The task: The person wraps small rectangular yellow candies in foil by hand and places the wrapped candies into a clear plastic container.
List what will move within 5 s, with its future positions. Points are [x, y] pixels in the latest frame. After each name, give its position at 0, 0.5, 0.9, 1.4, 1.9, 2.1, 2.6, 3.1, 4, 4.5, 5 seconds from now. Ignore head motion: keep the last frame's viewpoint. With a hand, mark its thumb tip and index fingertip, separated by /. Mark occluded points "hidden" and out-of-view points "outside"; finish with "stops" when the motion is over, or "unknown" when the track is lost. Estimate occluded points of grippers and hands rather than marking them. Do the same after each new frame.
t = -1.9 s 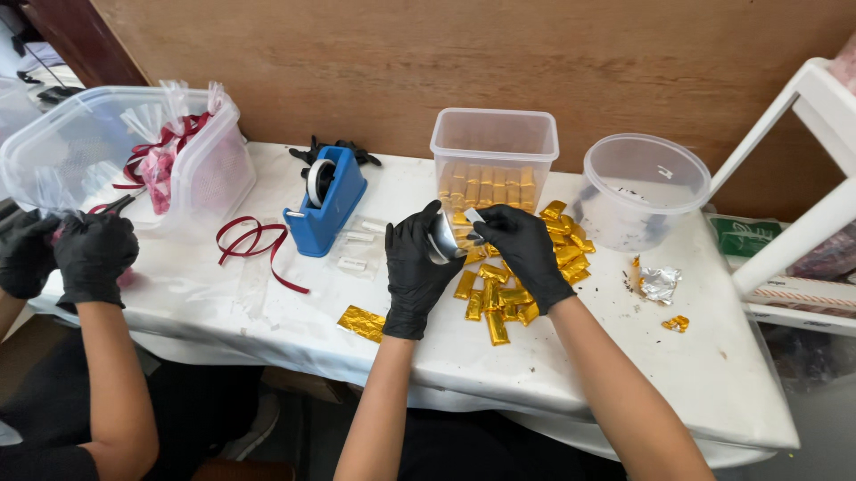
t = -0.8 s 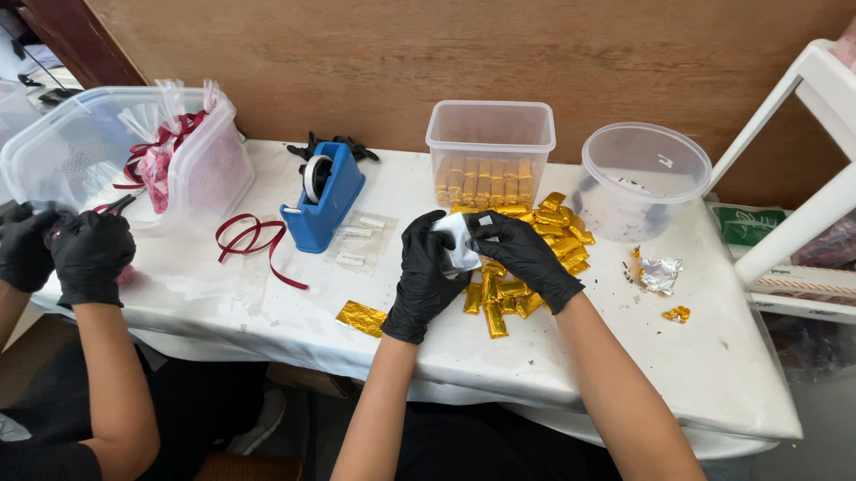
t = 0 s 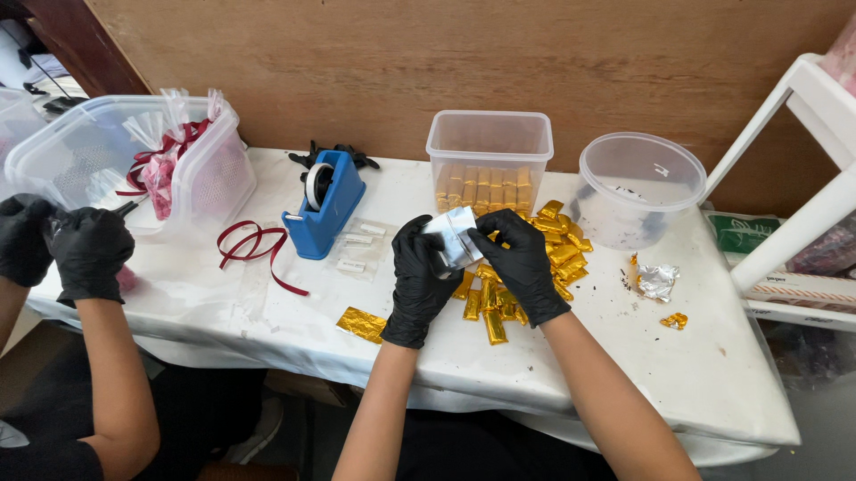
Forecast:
stack of foil sheets: [453, 239] [448, 243] [415, 244] [441, 235] [423, 261] stops
gold and silver foil wrapper: hidden [469, 224] [490, 207] [467, 241] [498, 209] [505, 223] [574, 248] [629, 267] [596, 264] stops
left hand: [455, 263]/[437, 248] [459, 265]/[436, 247] [435, 259]/[405, 243] [451, 245]/[427, 228] [418, 247]/[368, 217] [458, 233]/[409, 200] [602, 236]/[586, 226] [576, 218]/[575, 214] [600, 257]/[587, 248] [595, 258]/[598, 251] [605, 256]/[593, 253]
right hand: [471, 231]/[476, 228] [485, 221]/[495, 204] [515, 203]/[528, 189] [471, 230]/[488, 207] [524, 205]/[518, 209] [525, 213]/[533, 215] [577, 261]/[589, 250] [647, 286]/[666, 274] [613, 194]/[599, 187] [590, 174]/[603, 171] [594, 182]/[590, 184]

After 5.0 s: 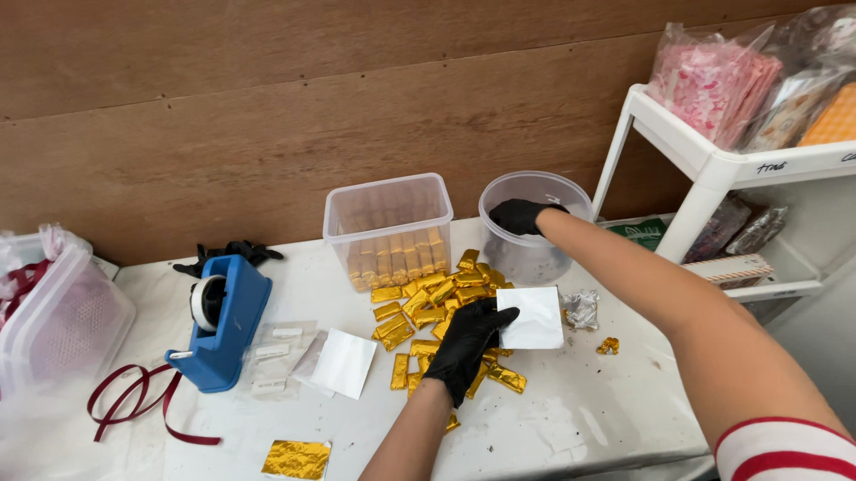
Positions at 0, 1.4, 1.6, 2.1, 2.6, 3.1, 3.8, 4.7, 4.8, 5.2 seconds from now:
gold and silver foil wrapper: [530, 318] [516, 308] [518, 310] [516, 305] [522, 312] [523, 317] [524, 320] [520, 329] stops
left hand: [530, 307]/[519, 302] [509, 287]/[505, 298] [514, 288]/[510, 297] [526, 299]/[510, 293] [539, 313]/[521, 299] [525, 316]/[514, 299] [533, 322]/[523, 303] [523, 326]/[520, 304] [524, 324]/[521, 304] [517, 327]/[516, 307]
right hand: [501, 224]/[499, 225] [545, 303]/[537, 285] [551, 313]/[544, 291] [553, 281]/[572, 257] [528, 307]/[537, 294] [530, 306]/[537, 294] [525, 310]/[536, 296] [532, 327]/[532, 312] [534, 325]/[535, 312] [551, 322]/[543, 318]

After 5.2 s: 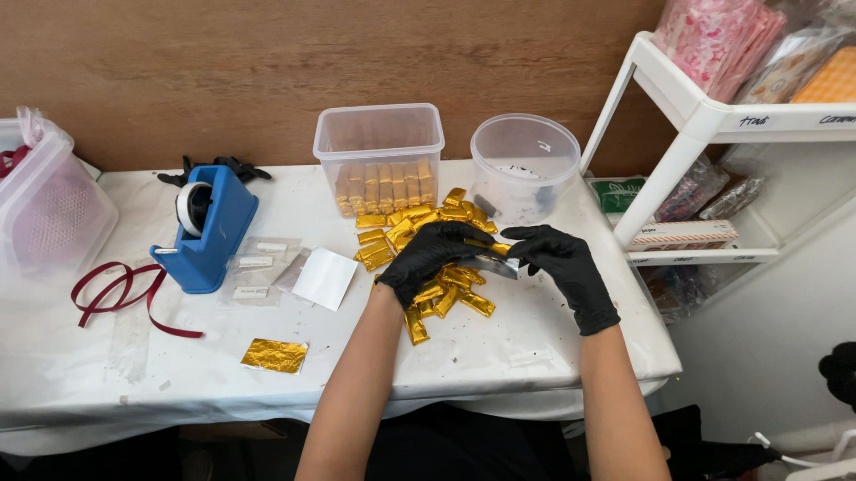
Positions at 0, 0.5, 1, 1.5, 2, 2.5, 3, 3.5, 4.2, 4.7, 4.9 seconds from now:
left hand: [489, 250]/[491, 233] [496, 262]/[500, 250] [468, 228]/[469, 186] [498, 246]/[496, 226] [507, 256]/[501, 225] [503, 259]/[498, 228] [508, 255]/[503, 222] [507, 258]/[502, 234] [503, 249]/[500, 231] stops
right hand: [522, 252]/[515, 247] [511, 253]/[504, 254] [509, 251]/[513, 245] [501, 253]/[508, 240] [505, 253]/[511, 237] [509, 244]/[516, 233] [505, 246]/[511, 231] [506, 247]/[513, 234] [505, 248]/[512, 230] [515, 246]/[504, 234] [503, 251]/[509, 238]

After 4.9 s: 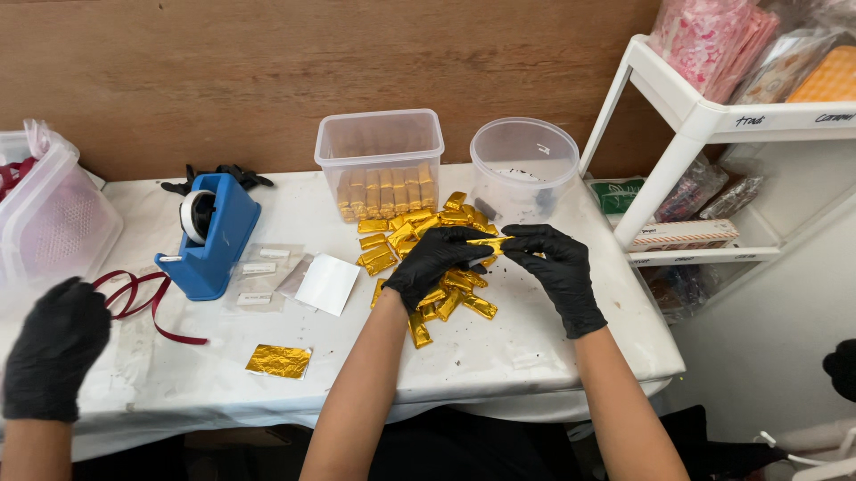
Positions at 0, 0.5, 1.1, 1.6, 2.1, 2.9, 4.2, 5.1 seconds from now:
gold and silver foil wrapper: [492, 244] [494, 238] [507, 234] stops
left hand: [499, 250]/[495, 234] [512, 266]/[501, 211] [501, 238]/[494, 221] [505, 241]/[497, 226] [508, 236]/[498, 227] [494, 229]/[488, 242] [513, 233]/[500, 239] [511, 234]/[500, 234]
right hand: [502, 255]/[508, 242] [510, 241]/[520, 229] [538, 223]/[548, 220] [517, 236]/[519, 235] [539, 229]/[530, 233] [539, 228]/[531, 235] [534, 231]/[529, 235] [520, 233]/[526, 226]

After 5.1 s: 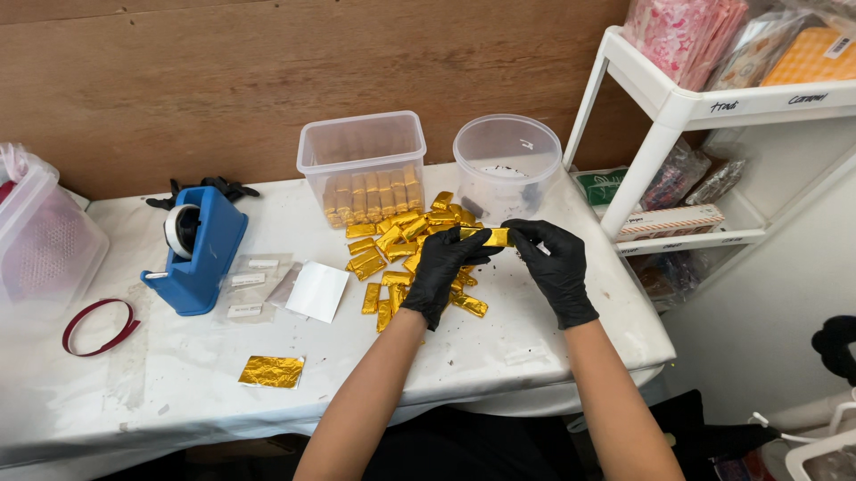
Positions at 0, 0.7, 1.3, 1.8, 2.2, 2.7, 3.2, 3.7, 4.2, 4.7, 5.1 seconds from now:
right hand: [505, 232]/[510, 224] [515, 238]/[512, 247] [494, 268]/[504, 236] [515, 231]/[521, 218] [505, 239]/[506, 257] [509, 238]/[512, 248] [502, 244]/[516, 248] [494, 243]/[502, 250] [523, 221]/[517, 240] [498, 230]/[501, 252] [508, 228]/[511, 247]

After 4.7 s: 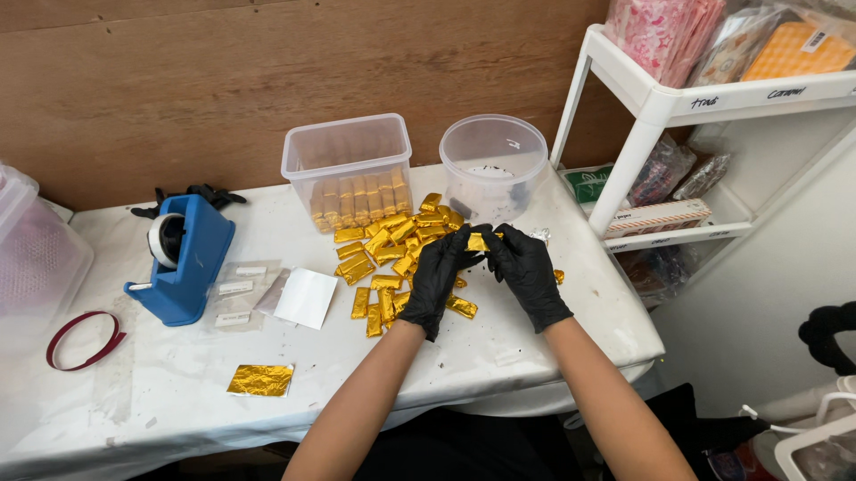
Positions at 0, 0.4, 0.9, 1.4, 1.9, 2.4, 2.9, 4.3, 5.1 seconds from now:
left hand: [480, 224]/[488, 230] [471, 232]/[467, 220] [469, 242]/[466, 229] [452, 223]/[461, 250] [472, 235]/[465, 260] [480, 271]/[479, 232] [477, 265]/[474, 257] [475, 225]/[482, 206] [487, 238]/[477, 203]
right hand: [487, 230]/[491, 251] [497, 227]/[501, 246] [493, 233]/[497, 251] [494, 236]/[494, 251] [494, 237]/[493, 251] [505, 234]/[500, 238] [495, 243]/[489, 247] [481, 238]/[475, 248] [477, 242]/[475, 234]

